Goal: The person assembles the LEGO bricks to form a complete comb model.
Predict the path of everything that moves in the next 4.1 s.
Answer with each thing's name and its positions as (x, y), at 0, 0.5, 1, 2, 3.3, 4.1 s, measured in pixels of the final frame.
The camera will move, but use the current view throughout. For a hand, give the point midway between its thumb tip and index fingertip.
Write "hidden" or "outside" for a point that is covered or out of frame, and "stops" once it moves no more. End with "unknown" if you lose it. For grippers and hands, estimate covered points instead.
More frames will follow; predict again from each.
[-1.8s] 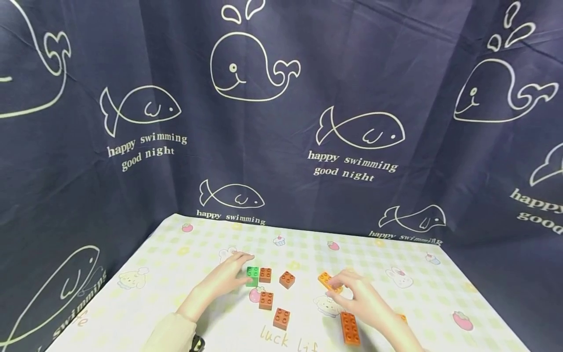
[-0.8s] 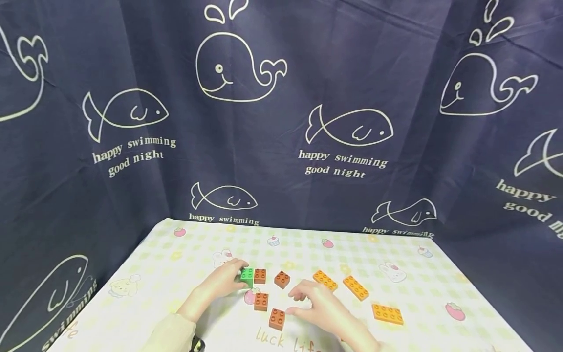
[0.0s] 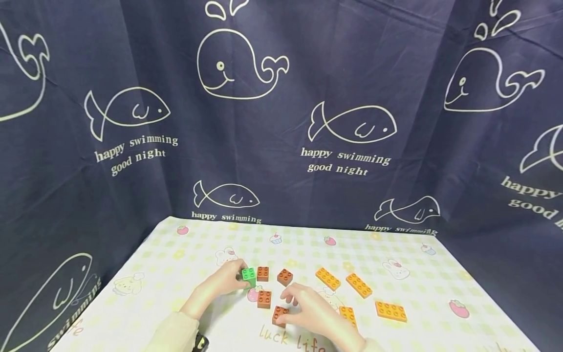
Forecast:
green square brick: (249, 276) (249, 276) (249, 275) (246, 282) (278, 294) (296, 299)
brown square brick: (280, 316) (280, 316) (279, 315) (285, 305) (315, 290) (323, 293)
left hand: (254, 283) (254, 283) (253, 281) (252, 287) (283, 299) (301, 302)
right hand: (284, 312) (283, 316) (284, 320) (289, 309) (318, 291) (327, 293)

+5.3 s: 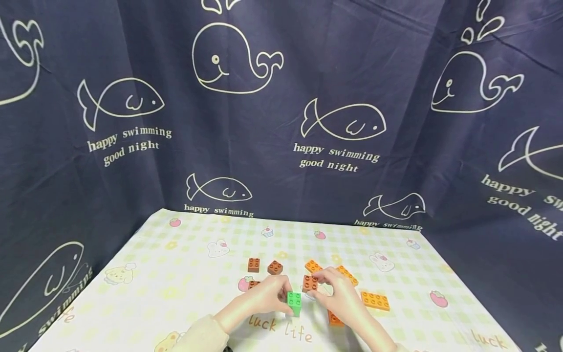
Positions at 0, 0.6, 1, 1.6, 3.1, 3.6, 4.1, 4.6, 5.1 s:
brown square brick: (310, 285) (302, 290) (297, 292) (295, 295) stops
right hand: (315, 285) (306, 291) (301, 293) (298, 297) (297, 300) (298, 300) (298, 300) (300, 298) (310, 297)

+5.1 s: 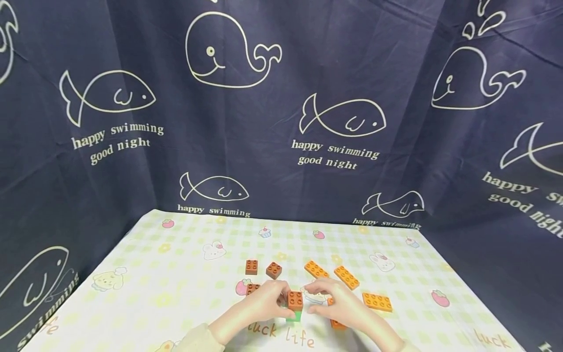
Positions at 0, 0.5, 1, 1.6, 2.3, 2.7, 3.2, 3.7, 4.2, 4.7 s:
orange rectangular plate: (337, 315) (337, 315) (337, 315) (338, 313) (337, 314) (338, 312) (338, 308) (337, 307) (340, 301) (340, 297)
right hand: (311, 300) (321, 300) (327, 302) (335, 307) (338, 315) (340, 313) (341, 311) (342, 314) (343, 304) (342, 300)

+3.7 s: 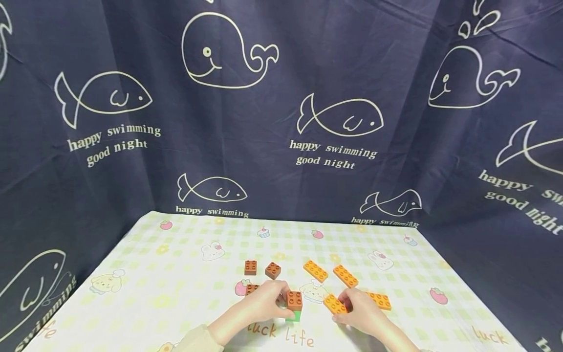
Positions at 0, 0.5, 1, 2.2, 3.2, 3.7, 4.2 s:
orange rectangular plate: (336, 306) (338, 300) (339, 295) (333, 285) (318, 290) (310, 291) (305, 293)
right hand: (341, 312) (341, 303) (341, 298) (337, 286) (320, 291) (311, 292) (307, 296)

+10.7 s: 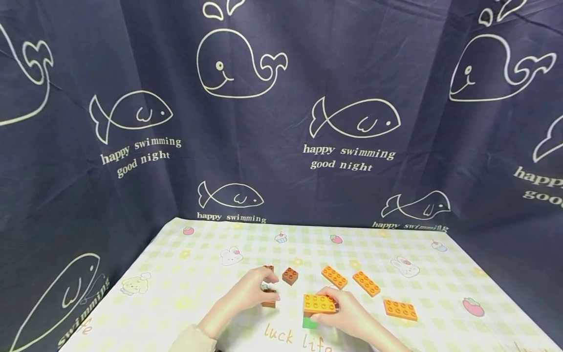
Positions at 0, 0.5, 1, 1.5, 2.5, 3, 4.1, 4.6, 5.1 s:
brown square brick: (268, 298) (269, 297) (268, 297) (268, 295) (269, 288) (275, 282) (291, 283) (298, 286) (303, 289)
left hand: (284, 292) (279, 298) (277, 301) (277, 297) (277, 290) (282, 281) (300, 285) (307, 288) (312, 291)

